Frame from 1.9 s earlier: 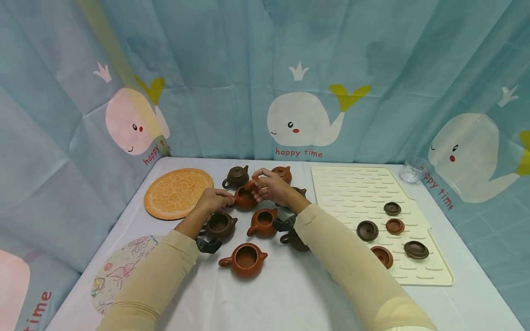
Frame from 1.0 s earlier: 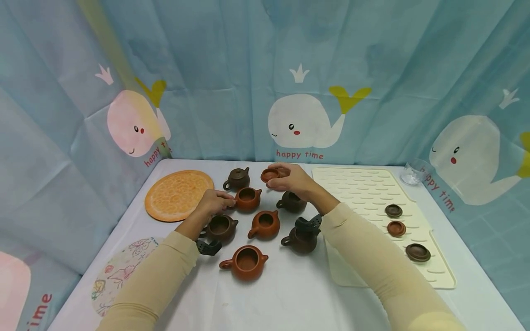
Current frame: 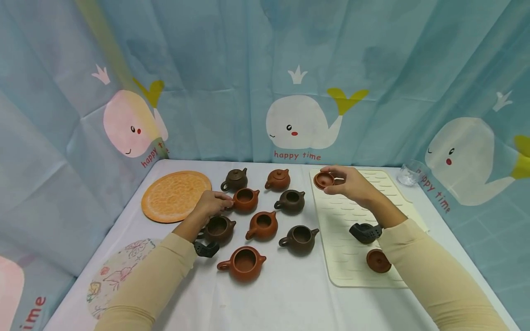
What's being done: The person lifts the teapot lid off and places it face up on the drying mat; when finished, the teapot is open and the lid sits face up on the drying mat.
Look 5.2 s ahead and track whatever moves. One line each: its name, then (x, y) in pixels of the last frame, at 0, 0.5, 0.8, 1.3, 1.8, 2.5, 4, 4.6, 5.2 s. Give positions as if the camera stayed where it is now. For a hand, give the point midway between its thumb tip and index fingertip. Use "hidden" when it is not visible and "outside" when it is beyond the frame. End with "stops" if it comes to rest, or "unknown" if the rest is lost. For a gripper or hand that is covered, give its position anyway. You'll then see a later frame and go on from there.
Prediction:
red clay teapot lid: (324, 180) (339, 192) (346, 198) (348, 208) stops
left hand: (226, 203) (226, 203) (226, 203) (226, 203) (226, 203) (226, 185) (264, 177) (265, 183) (265, 182)
right hand: (318, 182) (334, 193) (340, 199) (343, 209) (345, 208) (344, 185) (288, 165) (274, 171) (272, 173)

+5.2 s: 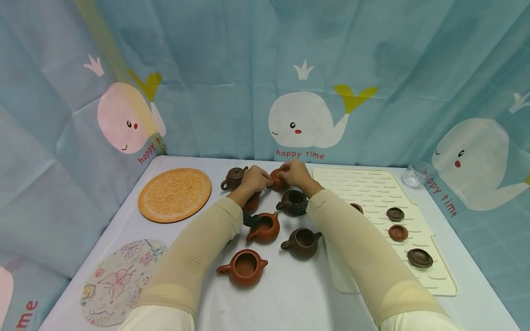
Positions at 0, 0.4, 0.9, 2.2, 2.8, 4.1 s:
small red clay teapot lid: (280, 174) (282, 171) (283, 163) (299, 161) (321, 159) (377, 173)
right hand: (274, 173) (278, 169) (281, 162) (295, 157) (312, 159) (373, 171)

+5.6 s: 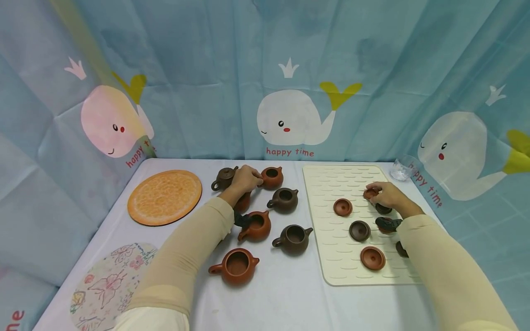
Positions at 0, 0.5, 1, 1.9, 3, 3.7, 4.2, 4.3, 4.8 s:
left hand: (257, 180) (256, 178) (249, 165) (217, 165) (211, 181) stops
right hand: (366, 195) (370, 188) (365, 178) (335, 166) (282, 165) (247, 165) (234, 168) (232, 168) (222, 169)

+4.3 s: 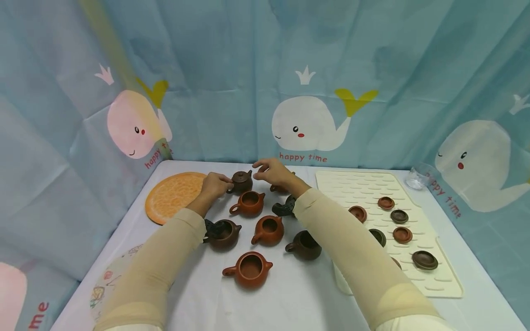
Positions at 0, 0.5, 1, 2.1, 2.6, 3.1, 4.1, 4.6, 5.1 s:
dark brown clay teapot lid: (240, 177) (240, 177) (239, 177) (241, 170) (246, 166) (254, 163) (275, 164) (293, 159) (320, 159)
right hand: (247, 172) (237, 172) (233, 173) (239, 168) (245, 167) (253, 164) (274, 156) (285, 159) (312, 160)

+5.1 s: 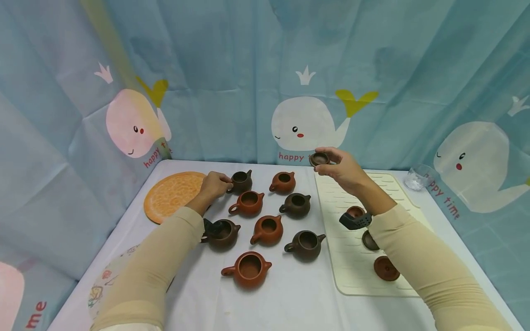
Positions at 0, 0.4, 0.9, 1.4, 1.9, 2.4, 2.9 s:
dark brown clay teapot lid: (320, 159) (336, 163) (349, 178) (351, 189) stops
right hand: (311, 160) (328, 162) (342, 177) (346, 189) (346, 196) (347, 194) (348, 192)

